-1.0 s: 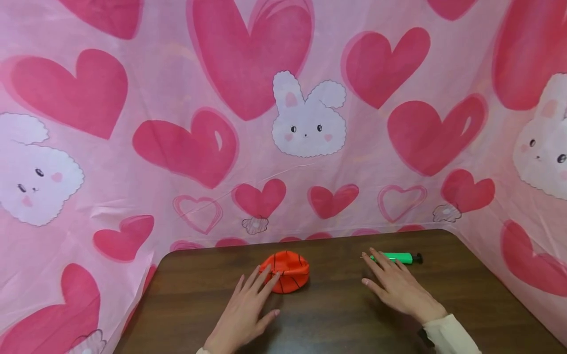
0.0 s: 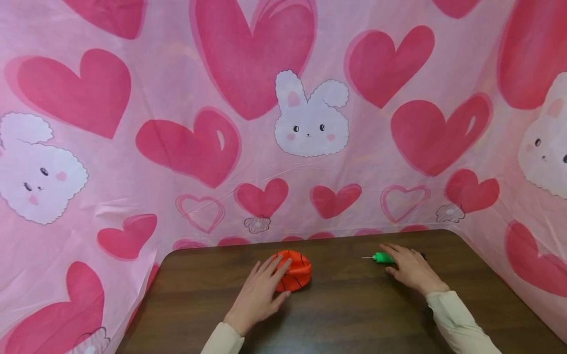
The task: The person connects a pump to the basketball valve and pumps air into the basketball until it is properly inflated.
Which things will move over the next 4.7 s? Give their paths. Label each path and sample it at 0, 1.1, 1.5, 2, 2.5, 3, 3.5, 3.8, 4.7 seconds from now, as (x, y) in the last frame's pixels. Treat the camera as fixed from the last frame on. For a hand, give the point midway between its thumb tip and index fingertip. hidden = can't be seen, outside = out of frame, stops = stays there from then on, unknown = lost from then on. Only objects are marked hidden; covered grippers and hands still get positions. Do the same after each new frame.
deflated orange basketball: (291, 270) (290, 270) (289, 271) (281, 280) (275, 284) (272, 287) (271, 287) (271, 287) (266, 285)
green hand pump: (397, 258) (395, 258) (391, 264) (370, 268) (349, 276) (335, 281) (331, 281) (331, 284) (324, 288)
left hand: (291, 280) (296, 277) (294, 281) (286, 291) (280, 296) (276, 300) (276, 300) (277, 300) (288, 296)
right hand: (385, 262) (385, 263) (380, 270) (359, 275) (337, 283) (324, 288) (319, 288) (319, 289) (312, 294)

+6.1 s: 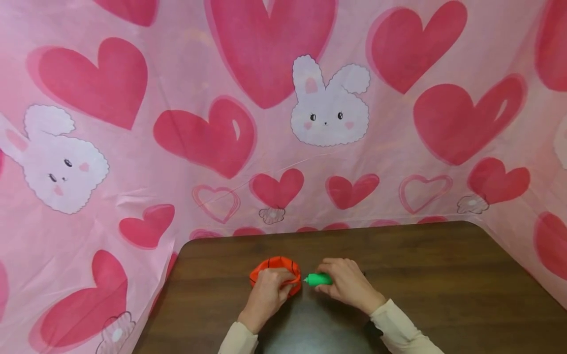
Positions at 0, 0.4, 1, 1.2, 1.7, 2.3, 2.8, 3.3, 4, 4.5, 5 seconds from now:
deflated orange basketball: (276, 275) (276, 275) (274, 276) (274, 277) (266, 279) (261, 280) (251, 282) stops
green hand pump: (330, 280) (324, 281) (322, 282) (324, 283) (315, 283) (310, 283) (313, 284) (313, 284) (315, 284) (315, 283) (314, 279)
left hand: (296, 288) (295, 287) (297, 288) (296, 290) (282, 289) (275, 290) (314, 289) (321, 290) (321, 291) (320, 289) (316, 284)
right hand: (317, 288) (309, 289) (309, 290) (312, 291) (315, 292) (319, 291) (320, 291) (330, 291) (338, 289) (340, 288) (365, 276)

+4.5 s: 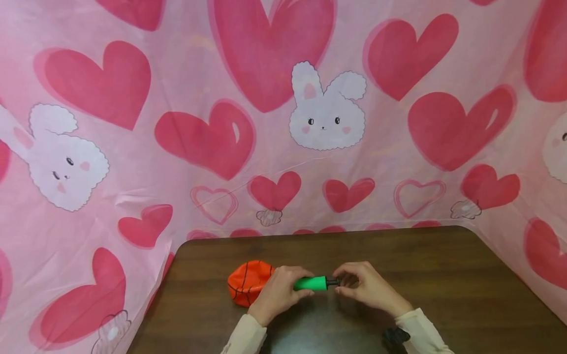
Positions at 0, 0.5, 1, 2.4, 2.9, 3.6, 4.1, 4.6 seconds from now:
left hand: (315, 289) (311, 284) (312, 285) (310, 282) stops
right hand: (335, 289) (360, 277) (368, 275) (327, 279) (341, 278) (364, 271) (354, 271) (329, 275)

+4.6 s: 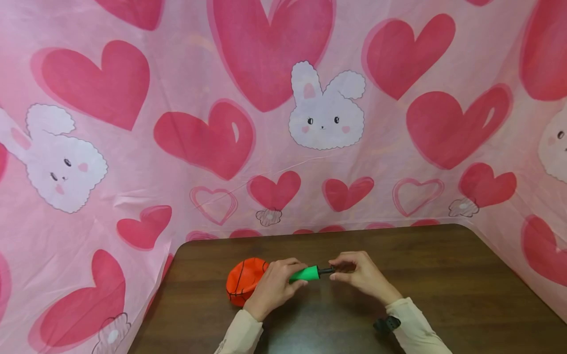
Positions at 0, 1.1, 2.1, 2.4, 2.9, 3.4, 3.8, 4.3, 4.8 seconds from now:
right hand: (329, 274) (326, 276) (363, 268) (361, 266) (344, 268) (324, 274) (323, 274) (327, 277) (350, 269)

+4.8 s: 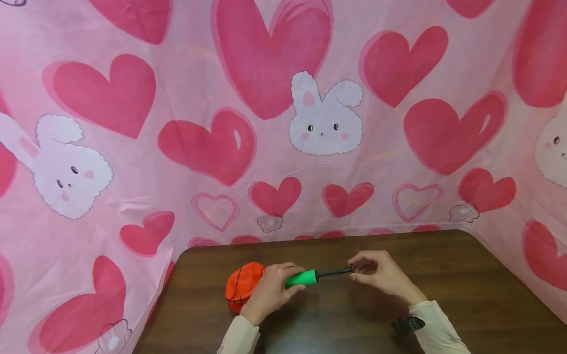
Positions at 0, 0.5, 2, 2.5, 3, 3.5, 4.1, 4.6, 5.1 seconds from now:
right hand: (351, 274) (362, 272) (323, 277) (325, 276) (350, 270) (360, 267) (335, 271) (320, 277) (322, 277)

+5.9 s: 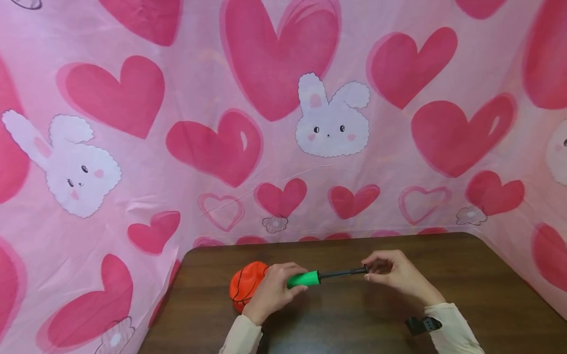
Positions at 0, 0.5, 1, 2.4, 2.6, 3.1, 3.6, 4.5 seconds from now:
right hand: (365, 275) (362, 274) (332, 276) (347, 275) (358, 273) (362, 272) (338, 274) (323, 279)

